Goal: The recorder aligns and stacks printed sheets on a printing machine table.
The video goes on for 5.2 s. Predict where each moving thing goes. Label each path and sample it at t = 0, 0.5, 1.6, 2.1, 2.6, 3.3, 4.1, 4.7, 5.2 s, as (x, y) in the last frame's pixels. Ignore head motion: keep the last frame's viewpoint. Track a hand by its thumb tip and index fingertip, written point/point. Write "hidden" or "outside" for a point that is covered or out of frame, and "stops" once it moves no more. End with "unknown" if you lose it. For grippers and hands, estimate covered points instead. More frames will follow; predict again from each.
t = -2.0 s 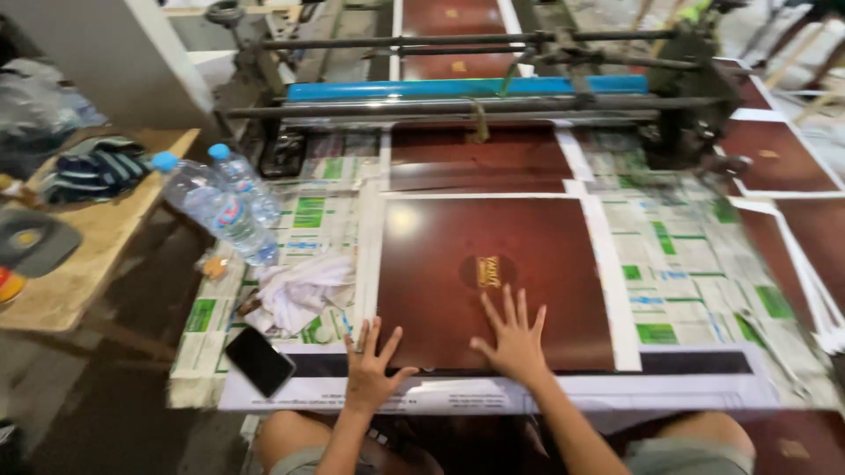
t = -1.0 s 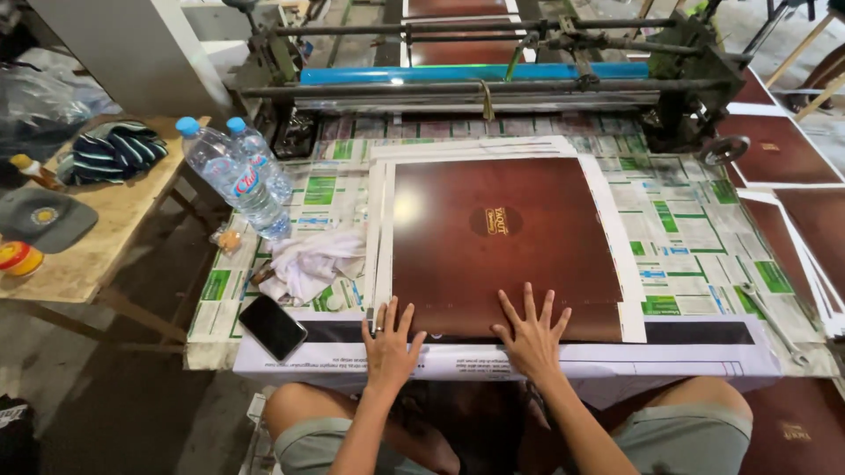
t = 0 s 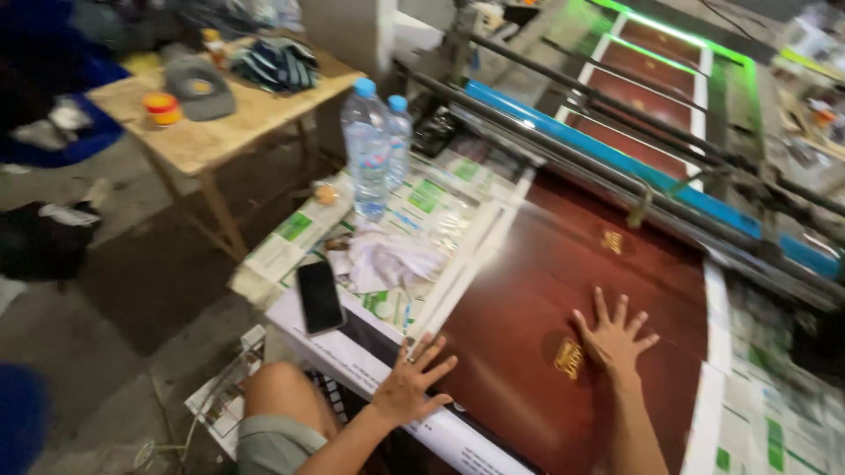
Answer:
maroon printed sheet: (610, 244) (634, 258) (634, 258) hidden hidden hidden hidden hidden hidden
maroon printed sheet: (565, 363) (587, 398) (668, 377) (638, 284) (621, 250) (634, 253) (634, 253) hidden hidden
maroon printed sheet: hidden hidden hidden (592, 384) (592, 384) (581, 385) (654, 382) (640, 319) (633, 282)
left hand: (449, 398)/(452, 356) (449, 399)/(457, 360) (454, 368)/(463, 333) (460, 378)/(465, 334) (456, 383)/(455, 334) (456, 404)/(458, 336) (446, 384)/(440, 348) (448, 376)/(452, 341) (435, 397)/(439, 361)
right hand: (573, 315)/(599, 287) (509, 431)/(548, 388) (540, 435)/(576, 407) (567, 368)/(599, 339) (581, 314)/(611, 290) (528, 456)/(548, 401) (597, 446)/(600, 418) (550, 394)/(582, 366) (564, 345)/(592, 321)

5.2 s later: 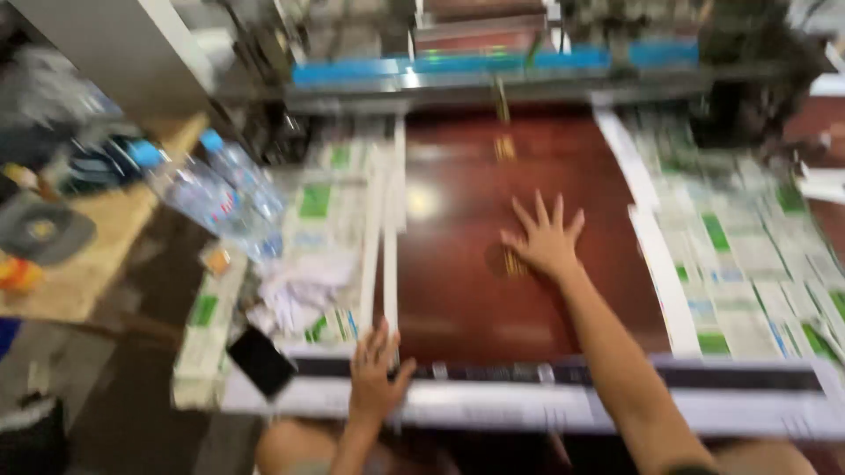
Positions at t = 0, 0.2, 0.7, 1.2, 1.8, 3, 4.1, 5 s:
maroon printed sheet: (506, 152) (511, 128) (517, 114) (517, 114) hidden hidden hidden hidden
maroon printed sheet: (518, 277) (518, 277) (533, 259) (516, 229) (502, 193) (511, 118) (512, 94) hidden
maroon printed sheet: hidden hidden hidden hidden (499, 300) (499, 300) (502, 229) (501, 256)
stack of maroon printed sheets: (515, 261) (515, 261) (515, 261) (515, 261) (515, 261) (515, 261) (497, 222) (498, 248)
left hand: (412, 358)/(395, 327) (415, 357)/(392, 319) (408, 349)/(389, 314) (400, 326)/(381, 294) (406, 331)/(374, 294) (449, 357)/(460, 346) (423, 337)/(475, 297) (458, 336)/(481, 309)
right hand: (502, 239)/(516, 201) (499, 210)/(516, 172) (517, 360)/(523, 298) (523, 328)/(534, 286) (512, 297)/(525, 252) (505, 194)/(527, 156) (473, 141)/(494, 117) (471, 160)/(492, 130)

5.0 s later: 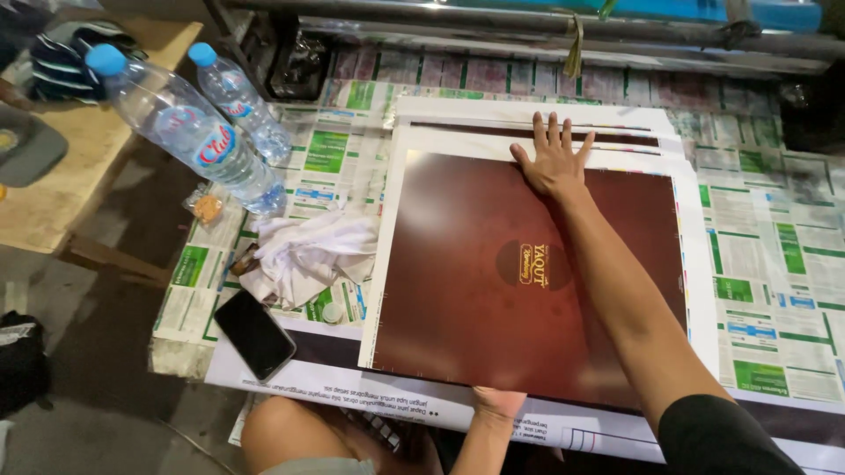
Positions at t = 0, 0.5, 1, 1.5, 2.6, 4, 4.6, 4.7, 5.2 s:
maroon printed sheet: (533, 264) (533, 292) (535, 294) (541, 297) (553, 167) (568, 102) hidden hidden hidden
maroon printed sheet: hidden hidden hidden hidden (528, 297) (539, 283) (548, 175) (547, 159) (552, 124)
stack of maroon printed sheets: (533, 256) (534, 280) stops
left hand: (472, 346)/(501, 318) (474, 342)/(501, 319) (465, 353)/(497, 334) (471, 367)/(486, 375) (462, 394)/(462, 357) (472, 416)/(459, 370) (472, 400)/(464, 365) (470, 397)/(464, 363) (479, 397)/(472, 363)
right hand: (512, 146)/(540, 112) (511, 200)/(530, 154) (538, 402)/(528, 357) (544, 404)/(532, 366) (528, 266)/(553, 218) (506, 406)/(525, 363) (528, 273)/(548, 226) (528, 259)/(547, 212) (531, 215)/(551, 171)

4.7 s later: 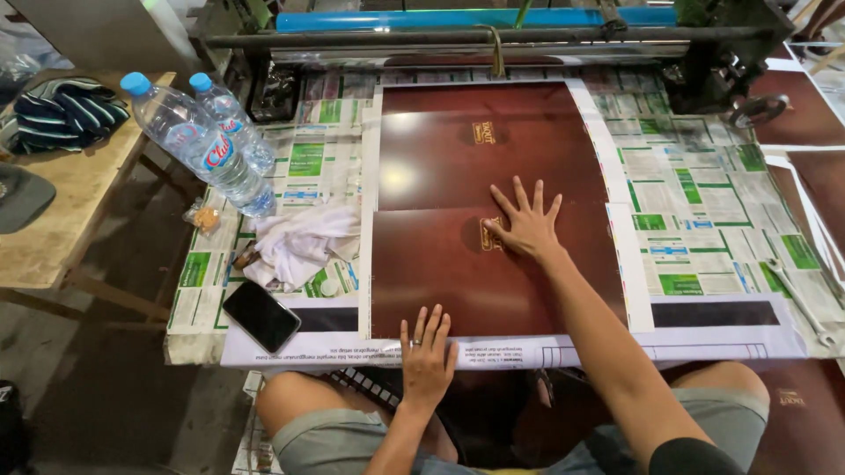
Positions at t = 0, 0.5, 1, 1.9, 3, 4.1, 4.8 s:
maroon printed sheet: (485, 140) (484, 114) (482, 101) (484, 89) hidden hidden hidden
maroon printed sheet: (491, 261) (491, 261) (491, 261) (496, 251) (498, 198) (490, 100) (490, 100)
maroon printed sheet: hidden hidden hidden hidden (487, 303) (487, 303) (504, 220)
left hand: (455, 344)/(446, 315) (462, 341)/(452, 311) (458, 339)/(454, 311) (454, 326)/(461, 303) (469, 351)/(463, 323) (458, 338)/(455, 310) (470, 364)/(456, 331)
right hand: (485, 226)/(494, 188) (482, 192)/(492, 157) (479, 192)/(493, 156) (525, 332)/(510, 292) (483, 289)/(495, 247) (472, 226)/(487, 182) (493, 335)/(502, 292)

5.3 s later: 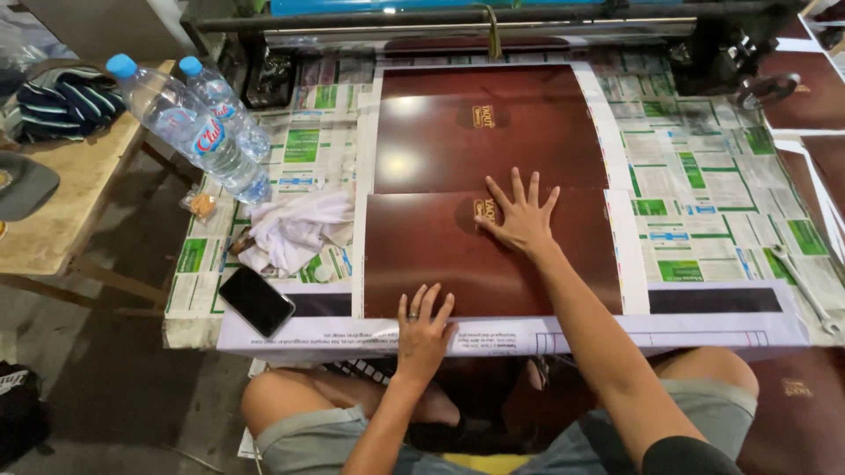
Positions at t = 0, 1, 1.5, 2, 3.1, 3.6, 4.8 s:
maroon printed sheet: (485, 124) (482, 67) (482, 67) (482, 67) hidden hidden hidden
maroon printed sheet: (486, 240) (486, 240) (489, 208) (481, 160) (477, 83) (484, 81) hidden
maroon printed sheet: hidden hidden hidden (485, 270) (485, 270) (485, 216) (481, 121)
left hand: (455, 325)/(450, 293) (447, 320)/(448, 294) (453, 327)/(451, 308) (461, 337)/(449, 306) (455, 326)/(446, 295) (445, 313)/(446, 295) (468, 341)/(453, 313)
right hand: (476, 220)/(489, 176) (472, 192)/(487, 147) (518, 293)/(504, 265) (477, 274)/(491, 229) (474, 169)/(487, 130) (497, 319)/(490, 275) (472, 216)/(485, 173)

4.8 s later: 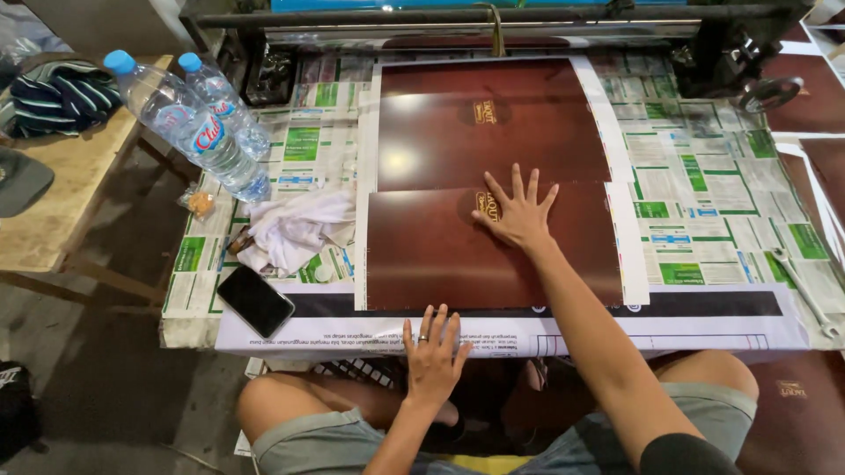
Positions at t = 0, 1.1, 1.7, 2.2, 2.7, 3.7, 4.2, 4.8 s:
maroon printed sheet: (485, 120) (481, 72) (481, 72) hidden hidden hidden hidden hidden
maroon printed sheet: (488, 237) (488, 237) (487, 226) (488, 194) (482, 122) (485, 83) (485, 83) hidden
maroon printed sheet: hidden hidden hidden hidden (486, 224) (486, 224) (500, 224) (489, 168)
left hand: (470, 344)/(454, 315) (447, 313)/(444, 283) (436, 308)/(442, 289) (460, 338)/(449, 303) (456, 330)/(450, 303) (451, 316)/(446, 286) (437, 319)/(446, 294) (452, 332)/(440, 302)
right hand: (473, 216)/(488, 173) (477, 301)/(486, 249) (509, 301)/(489, 273) (480, 308)/(491, 264) (473, 219)/(487, 176) (471, 265)/(486, 216) (530, 293)/(508, 266) (477, 271)/(492, 226)

